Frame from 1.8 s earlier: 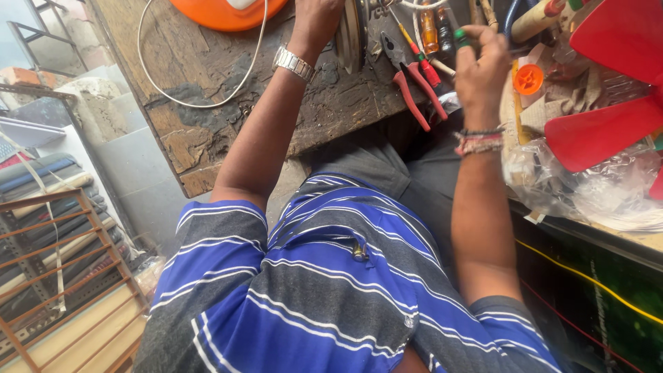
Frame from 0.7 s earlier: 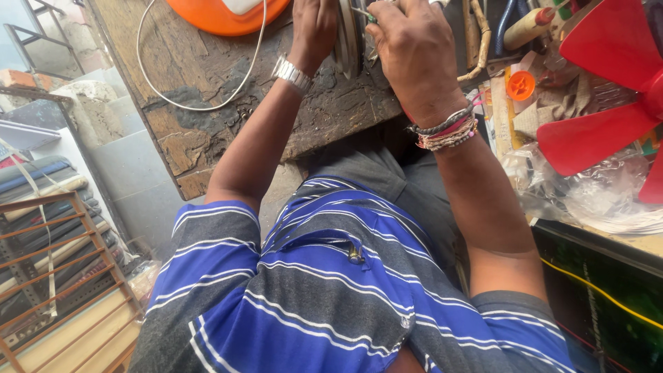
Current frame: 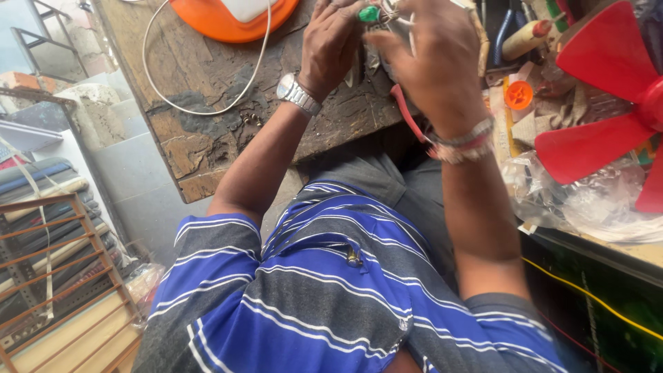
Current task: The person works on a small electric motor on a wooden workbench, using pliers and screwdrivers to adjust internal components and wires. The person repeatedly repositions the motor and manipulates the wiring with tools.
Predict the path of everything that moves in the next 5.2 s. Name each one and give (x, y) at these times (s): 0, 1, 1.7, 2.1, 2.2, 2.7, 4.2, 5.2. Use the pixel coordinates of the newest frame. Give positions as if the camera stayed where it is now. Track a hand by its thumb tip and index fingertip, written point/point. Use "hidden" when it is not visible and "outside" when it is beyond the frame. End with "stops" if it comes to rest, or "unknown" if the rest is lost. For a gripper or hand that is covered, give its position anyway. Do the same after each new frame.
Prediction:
red-handled pliers: (404, 104) (434, 50) (404, 46) (410, 46) (405, 38) (402, 36) (433, 50) (430, 47)
left hand: (364, 18)/(368, 3) (364, 13)/outside (364, 13)/outside (364, 14)/outside (364, 14)/outside (361, 15)/(365, 2) (348, 1)/(345, 20) (348, 3)/(345, 22)
right hand: (378, 42)/(405, 10) (413, 103)/(446, 55) (393, 100)/(404, 54) (399, 94)/(409, 53) (399, 94)/(407, 52) (395, 95)/(405, 56) (419, 97)/(437, 66) (417, 97)/(434, 66)

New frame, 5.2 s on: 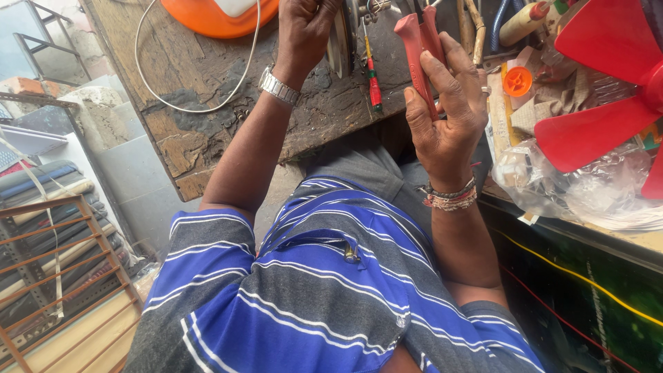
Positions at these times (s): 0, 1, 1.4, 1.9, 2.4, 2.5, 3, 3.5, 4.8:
red-handled pliers: (418, 39) (414, 24) (380, 14) (396, 13) (387, 9) (377, 10) (380, 9) (404, 5) (361, 10)
left hand: outside/(334, 17) outside/(345, 8) outside/(345, 5) outside/(334, 12) outside/(337, 9) outside/(335, 11) outside/(340, 7) outside/(335, 12) (349, 3)/(341, 5)
right hand: (407, 91)/(423, 59) (397, 65)/(406, 21) (391, 55)/(392, 12) (392, 48)/outside (389, 50)/(392, 1) (388, 50)/(388, 3) (395, 49)/outside (398, 45)/outside (390, 63)/(393, 23)

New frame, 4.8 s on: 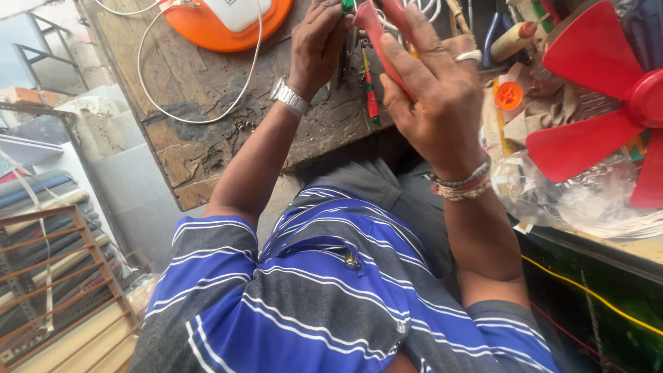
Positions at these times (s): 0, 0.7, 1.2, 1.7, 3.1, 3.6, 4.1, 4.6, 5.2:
round metal electric motor: (344, 46) (343, 33) (345, 35) hidden (347, 35) (347, 32) (345, 33) (341, 32) (337, 37)
green-handled screwdriver: (348, 4) hidden hidden hidden hidden outside outside outside outside
red-handled pliers: (381, 27) (414, 96) (416, 95) (416, 95) (416, 95) (408, 91) (458, 83) (482, 16) (519, 21)
red and yellow screwdriver: (369, 79) (369, 79) (374, 77) hidden hidden outside outside outside outside
left hand: (351, 14)/(343, 16) (352, 32)/(339, 6) (361, 49)/outside unknown
right hand: (392, 71)/(395, 34) (409, 119)/(412, 99) (371, 117)/(378, 91) (463, 104)/(490, 86) (421, 1)/outside (401, 122)/(417, 88) (450, 109)/(472, 65) (495, 70)/outside (512, 56)/(528, 16)

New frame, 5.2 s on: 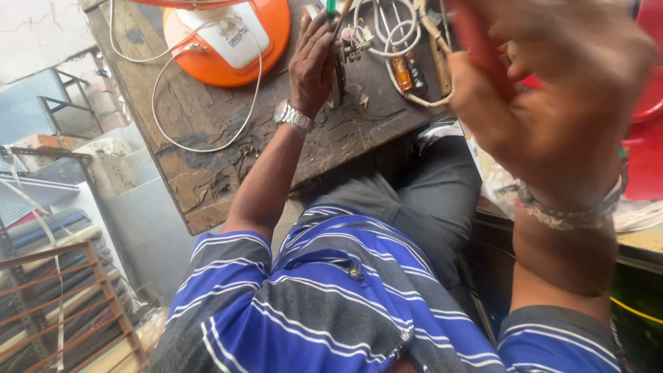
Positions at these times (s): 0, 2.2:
round metal electric motor: (337, 64) (346, 53)
red-handled pliers: (479, 41) (387, 106)
right hand: (483, 69)/(490, 38) (422, 18)/(424, 8)

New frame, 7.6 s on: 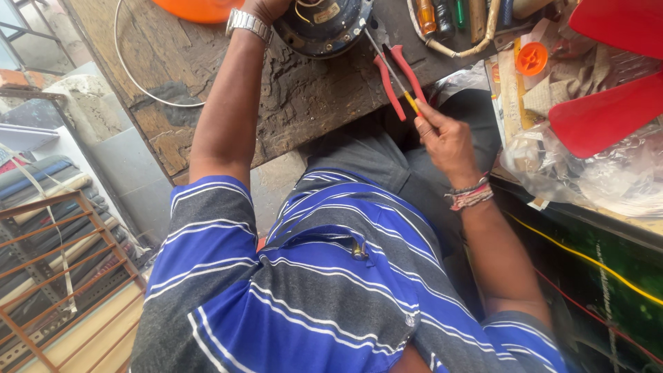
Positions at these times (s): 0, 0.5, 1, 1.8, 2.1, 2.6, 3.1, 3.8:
round metal electric motor: hidden hidden (317, 12) (333, 14) stops
green-handled screwdriver: (460, 12) (460, 12) (460, 12) (460, 12) (460, 12) (460, 12) outside (370, 34)
red and yellow screwdriver: (415, 108) (414, 96) (402, 35) (447, 118) (450, 106) (420, 64) stops
right hand: (415, 120)/(418, 99) (424, 108)/(420, 87) (429, 57)/(431, 48) (447, 131)/(457, 117) (427, 114)/(436, 95) (454, 15)/(449, 2) outside (369, 33)/(367, 30)

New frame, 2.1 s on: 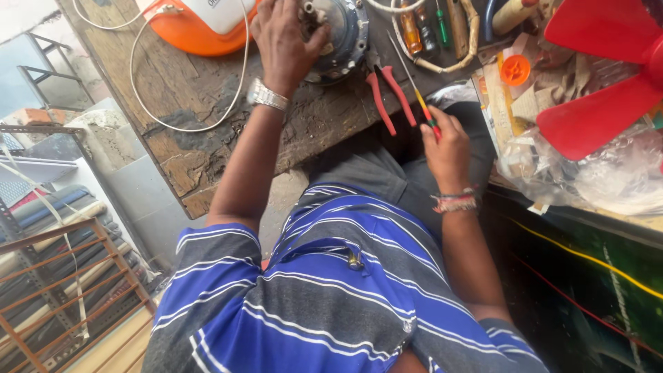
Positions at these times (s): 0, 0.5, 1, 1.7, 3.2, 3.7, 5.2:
green-handled screwdriver: (442, 24) (442, 24) (434, 1) (357, 56) (354, 52) stops
red and yellow screwdriver: (430, 119) (399, 83) stops
left hand: (327, 24)/outside (323, 30)/outside (323, 34)/outside (317, 41)/(309, 31) (316, 39)/(312, 35) (314, 38)/(309, 37) (312, 46)/(302, 46)
right hand: (423, 125)/(430, 106) (443, 30)/(437, 18) (436, 14)/(438, 11) (361, 52)/(360, 49) (351, 47)/(348, 40) (356, 43)/(349, 55) (350, 43)/(361, 16)

